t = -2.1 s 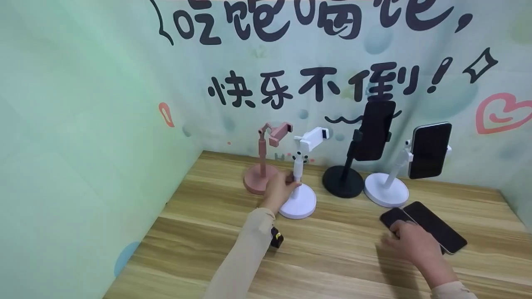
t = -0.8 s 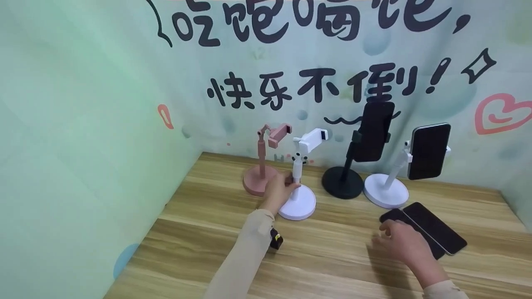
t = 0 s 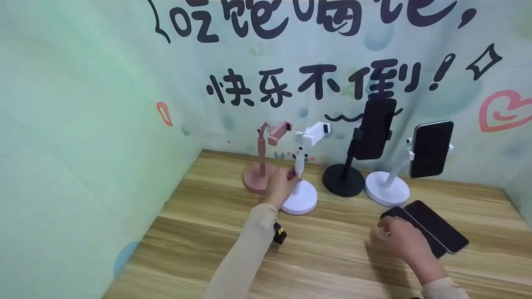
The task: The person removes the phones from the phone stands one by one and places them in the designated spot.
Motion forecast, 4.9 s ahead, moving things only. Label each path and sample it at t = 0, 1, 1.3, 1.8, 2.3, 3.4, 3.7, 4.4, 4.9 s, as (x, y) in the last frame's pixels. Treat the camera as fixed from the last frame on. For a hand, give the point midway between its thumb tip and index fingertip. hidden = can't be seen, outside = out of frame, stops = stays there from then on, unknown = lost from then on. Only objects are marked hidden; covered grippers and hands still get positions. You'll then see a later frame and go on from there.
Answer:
right hand: (374, 226) (373, 223) (373, 223) (376, 224) (375, 224) (370, 219) (367, 216) (361, 205) (357, 200)

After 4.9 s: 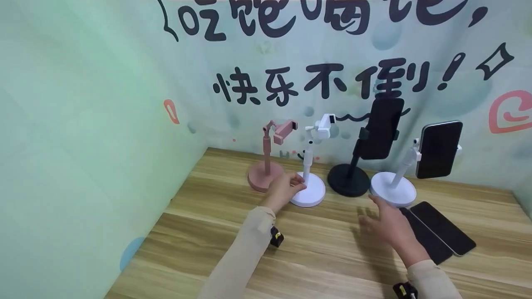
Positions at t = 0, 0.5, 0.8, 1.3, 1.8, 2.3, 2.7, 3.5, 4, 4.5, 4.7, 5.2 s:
black phone stand: (355, 159) (355, 159) (355, 159) (355, 159) (355, 159) (355, 159) (356, 158) (356, 154) (359, 162) (357, 178) (355, 182) (352, 184)
black smartphone: (382, 129) (382, 129) (382, 129) (382, 129) (382, 129) (382, 129) (382, 128) (383, 129) (399, 139) (400, 156) (399, 159) (394, 161)
left hand: (304, 178) (304, 179) (305, 179) (306, 181) (305, 181) (305, 181) (306, 181) (307, 179) (309, 178) (312, 181) (315, 182) (336, 180)
right hand: (362, 200) (363, 188) (362, 182) (359, 177) (358, 165) (354, 156) (353, 152) (350, 152) (352, 160) (348, 179) (346, 183) (343, 185)

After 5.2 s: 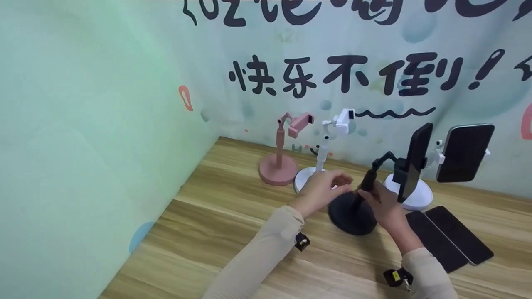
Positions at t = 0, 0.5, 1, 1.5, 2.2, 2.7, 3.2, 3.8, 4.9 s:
black phone stand: (367, 183) (369, 176) (370, 176) (371, 175) (369, 203) (373, 207) (374, 205) (372, 204) (370, 181)
black smartphone: (416, 162) (415, 162) (414, 163) (414, 163) (415, 161) (417, 157) (417, 155) (421, 156) (433, 198)
left hand: (351, 178) (373, 167) (373, 170) (373, 169) (398, 163) (403, 166) (402, 165) (402, 162) (371, 167)
right hand: (358, 183) (361, 181) (362, 180) (364, 181) (418, 171) (410, 173) (408, 172) (409, 174) (431, 211)

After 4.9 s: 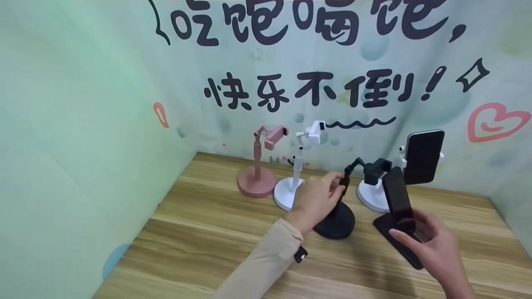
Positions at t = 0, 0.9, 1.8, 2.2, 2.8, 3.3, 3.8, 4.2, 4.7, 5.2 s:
black phone stand: (343, 188) (341, 188) (342, 189) (342, 188) (342, 188) (342, 187) (342, 187) (344, 182) (345, 172) (345, 172)
black smartphone: (399, 200) (398, 229) (385, 254) stops
left hand: (342, 174) (340, 190) (342, 192) (342, 192) (341, 192) (342, 192) (342, 191) (344, 187) (345, 175) (344, 176)
right hand: (398, 212) (403, 238) (398, 262) (397, 266) (398, 268) (399, 264) (399, 262) (400, 262) (402, 259) (404, 258)

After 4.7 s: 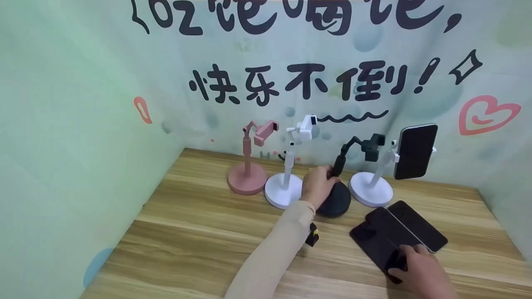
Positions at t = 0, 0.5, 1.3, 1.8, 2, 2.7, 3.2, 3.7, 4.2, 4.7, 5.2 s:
left hand: (337, 171) (336, 171) (333, 169) (331, 172) (331, 173) (332, 182) (333, 187) (333, 191) (327, 193) (323, 195) (320, 194)
right hand: (394, 253) (396, 252) (395, 252) (391, 247) (390, 243) (383, 227) (378, 214) (378, 196) (378, 181) (379, 167) (375, 164)

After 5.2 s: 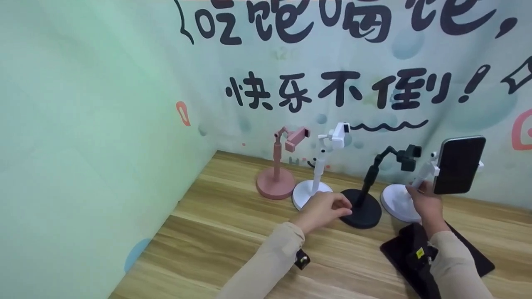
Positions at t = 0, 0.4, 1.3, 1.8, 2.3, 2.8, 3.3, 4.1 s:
white phone stand: (420, 179) (421, 178) (430, 191) (404, 199) (373, 203) (359, 206) (351, 209) (348, 213)
silver-edged smartphone: (459, 165) (460, 165) (494, 183) (469, 194) (430, 195) (410, 199) (399, 202) (394, 205)
left hand: (350, 203) (347, 204) (346, 205) (341, 203) (337, 203) stops
right hand: (412, 176) (410, 176) (416, 189) (389, 198) (361, 205) (346, 209) (340, 213) (337, 215)

